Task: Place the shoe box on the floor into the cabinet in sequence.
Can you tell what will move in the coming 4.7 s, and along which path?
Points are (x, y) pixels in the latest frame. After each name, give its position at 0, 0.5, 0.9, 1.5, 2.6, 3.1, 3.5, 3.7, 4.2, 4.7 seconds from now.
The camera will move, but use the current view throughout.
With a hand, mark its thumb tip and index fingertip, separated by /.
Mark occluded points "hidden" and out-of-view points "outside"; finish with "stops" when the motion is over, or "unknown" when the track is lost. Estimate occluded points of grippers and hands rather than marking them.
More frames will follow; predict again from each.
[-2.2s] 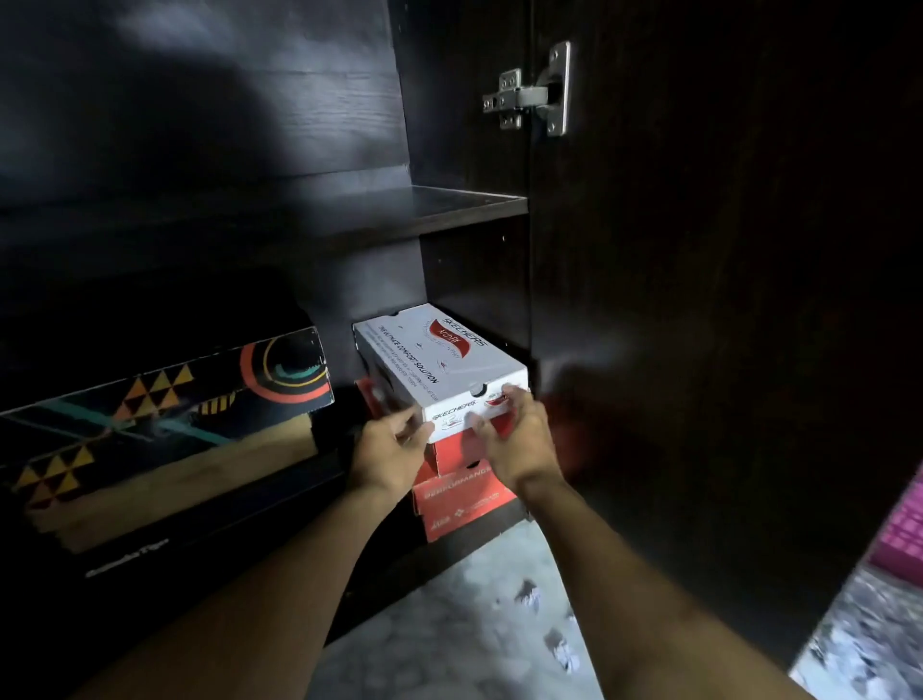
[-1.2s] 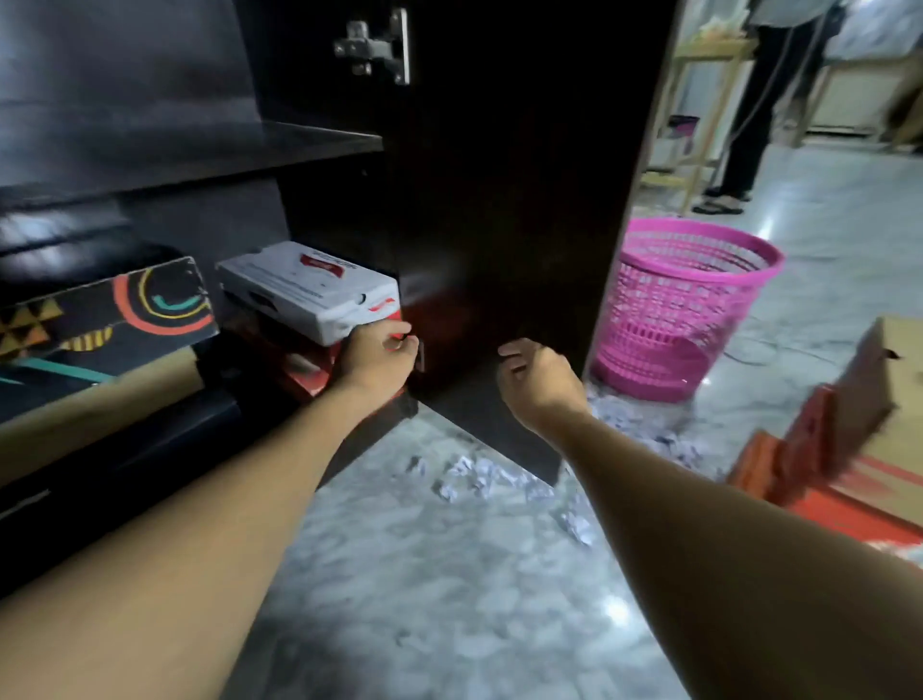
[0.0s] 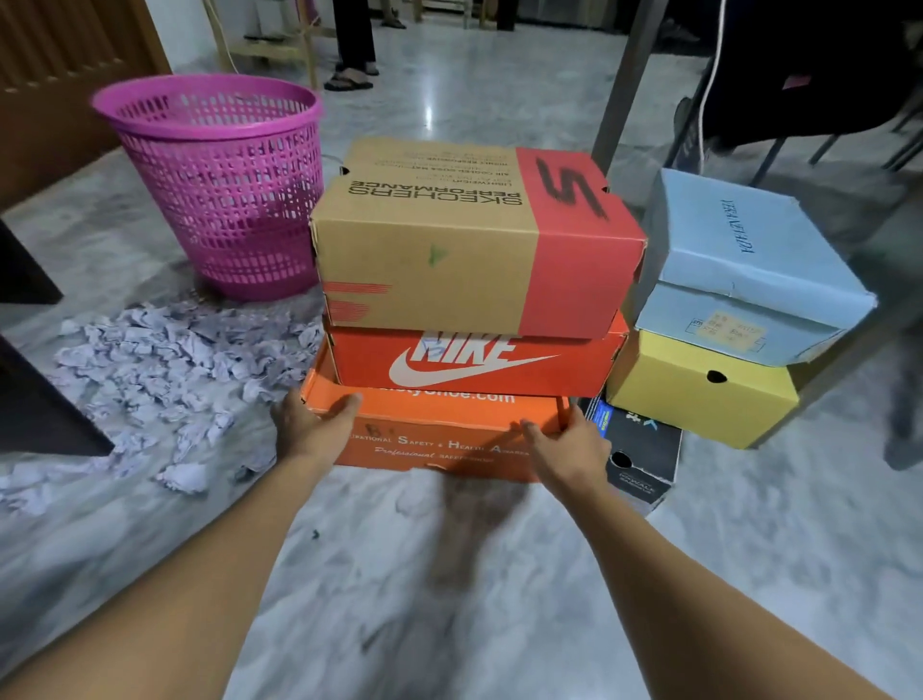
tan and red Skechers shoe box: (473, 238) (453, 295) (363, 341) (335, 353) hidden hidden hidden hidden hidden hidden
red Nike shoe box: (470, 358) (433, 473) (303, 635) hidden hidden hidden hidden hidden hidden hidden
orange Dr. Osha shoe box: (440, 429) (399, 546) (315, 653) (311, 646) stops
left hand: (356, 390)/(318, 395) (287, 523)/(217, 540) (108, 665)/outside outside unknown
right hand: (523, 415)/(550, 422) (520, 524)/(554, 515) (481, 617)/(491, 614) (575, 395)/(511, 394) unknown

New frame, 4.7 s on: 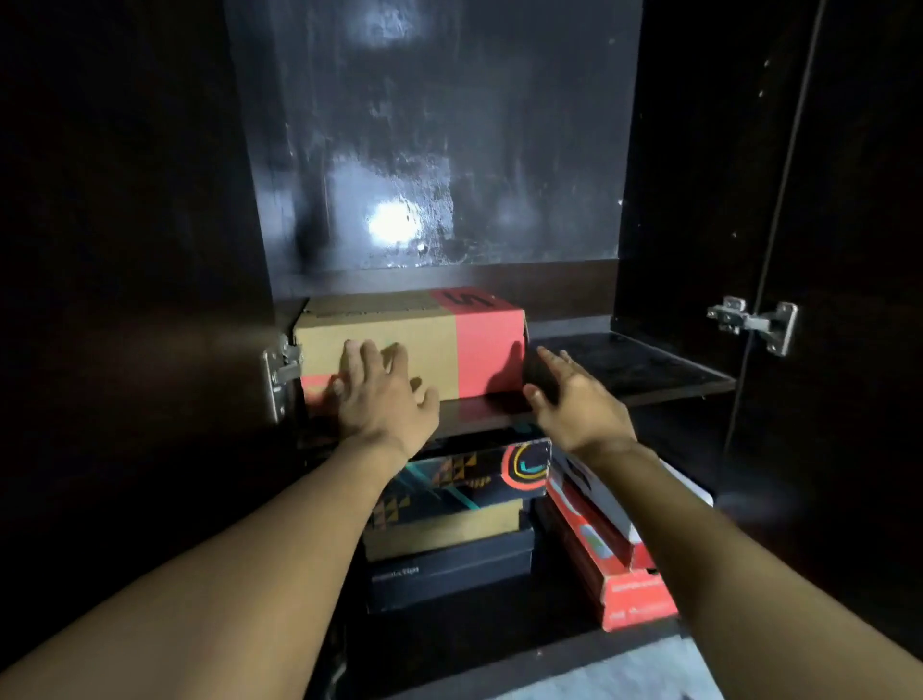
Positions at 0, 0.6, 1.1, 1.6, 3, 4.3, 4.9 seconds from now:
red Nike shoe box: hidden hidden hidden hidden outside (457, 253) (417, 257)
left hand: (431, 383)/(400, 343) outside outside outside (553, 552)/(494, 485) (388, 250)/(364, 218) (355, 280)/(340, 219)
right hand: (530, 385)/(541, 340) outside outside unknown

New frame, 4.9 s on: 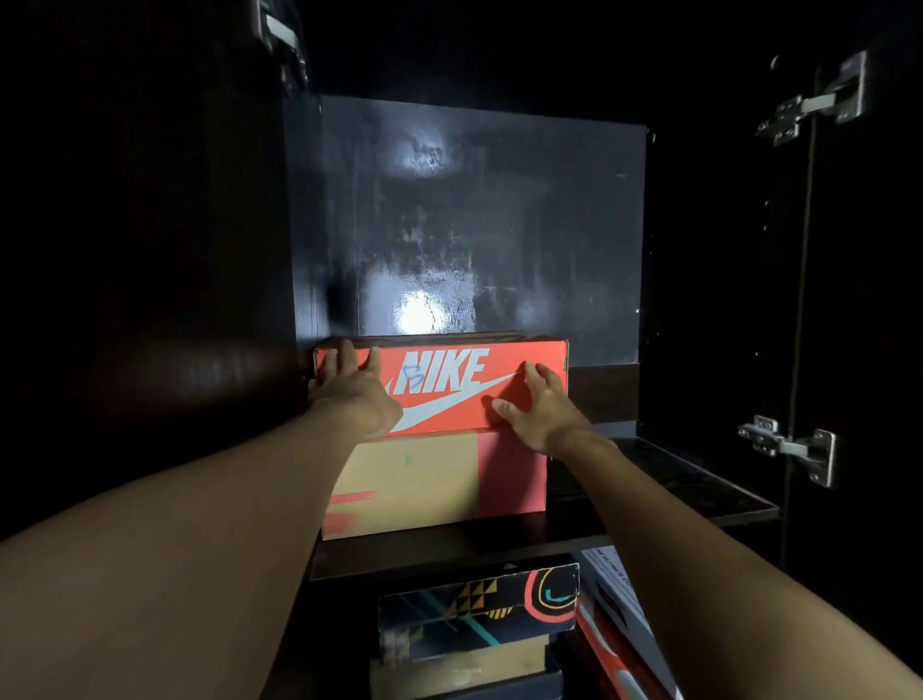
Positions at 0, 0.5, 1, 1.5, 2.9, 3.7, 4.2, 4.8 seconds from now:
orange Dr. Osha shoe box: hidden hidden hidden hidden hidden outside (844, 483) (536, 295)
left hand: (381, 400)/(370, 341) (498, 449)/(481, 427) outside unknown
right hand: (495, 397)/(531, 357) (571, 454)/(576, 427) outside unknown

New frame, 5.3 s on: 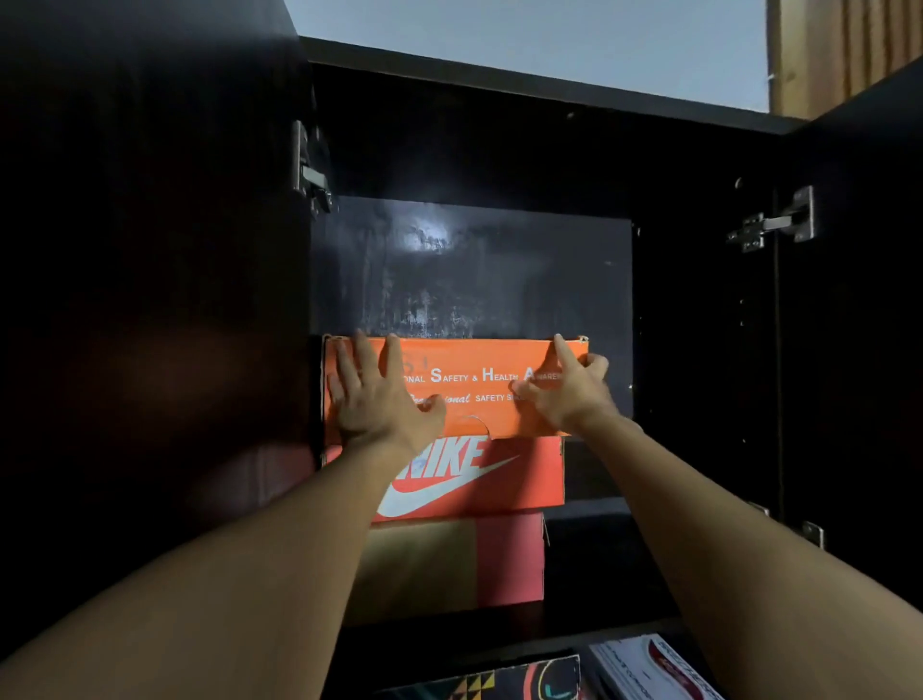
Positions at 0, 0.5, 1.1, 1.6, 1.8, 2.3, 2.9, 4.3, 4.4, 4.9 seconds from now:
left hand: (440, 393)/(390, 328) (442, 401)/(393, 351) outside unknown
right hand: (511, 383)/(558, 338) (509, 414)/(520, 394) outside unknown

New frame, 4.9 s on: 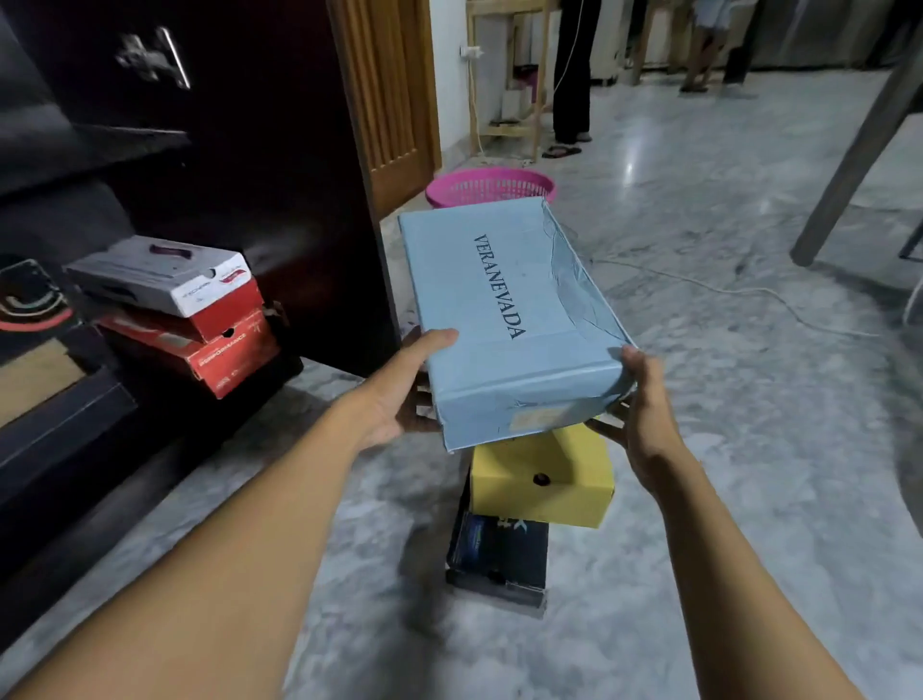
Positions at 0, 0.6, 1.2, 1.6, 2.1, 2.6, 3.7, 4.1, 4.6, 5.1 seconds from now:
light blue Veranevada shoe box: (516, 320) (250, 247) (64, 101) (68, 101) (32, 87) (11, 77) (6, 96) stops
yellow Lace Lynelle shoe box: (541, 476) (541, 476) hidden hidden hidden hidden (532, 415) (538, 420) (453, 408) (253, 306)
left hand: (462, 341)/(464, 362) (184, 274)/(217, 306) outside (24, 70)/outside (0, 80)/outside (34, 82)/outside (497, 440)/(486, 431) (507, 452)/(493, 435) (416, 427)/(416, 423) (231, 383)/(242, 348)
right hand: (619, 354)/(594, 354) (395, 260)/(366, 267) (196, 60)/(189, 97) (151, 81)/(205, 87) (84, 151)/(79, 88) (123, 129)/(119, 86) (543, 441)/(595, 423) (560, 451)/(569, 435) (504, 418)/(498, 393) (357, 313)/(345, 280)

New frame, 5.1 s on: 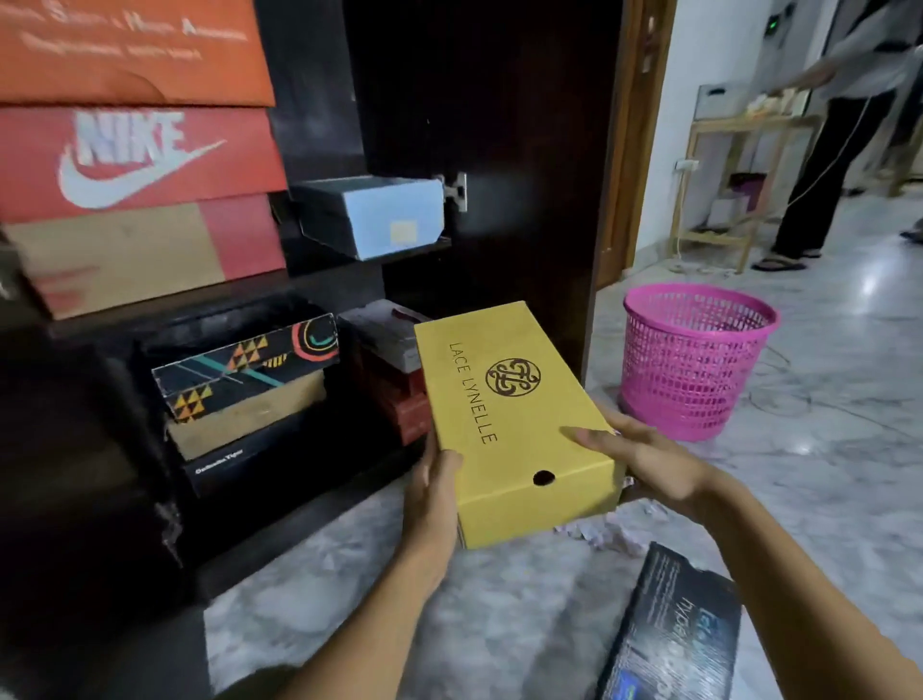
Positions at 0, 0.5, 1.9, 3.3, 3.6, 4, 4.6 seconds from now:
yellow Lace Lynelle shoe box: (515, 419) (380, 152) (343, 86) hidden hidden hidden (385, 150)
black Skechers GoWalk shoe box: (675, 632) hidden hidden (667, 663) (649, 663) (588, 586) (517, 339)
left hand: (457, 459)/(471, 431) (372, 192)/(380, 184) (366, 116)/(342, 110) (641, 676)/(633, 687) outside (577, 629)/(552, 616) (495, 381)/(476, 372)
right hand: (576, 431)/(566, 394) (486, 206)/(493, 189) (407, 146)/(425, 133) (686, 687)/(740, 696) outside/(673, 681) (621, 639)/(611, 602) (567, 402)/(558, 357)

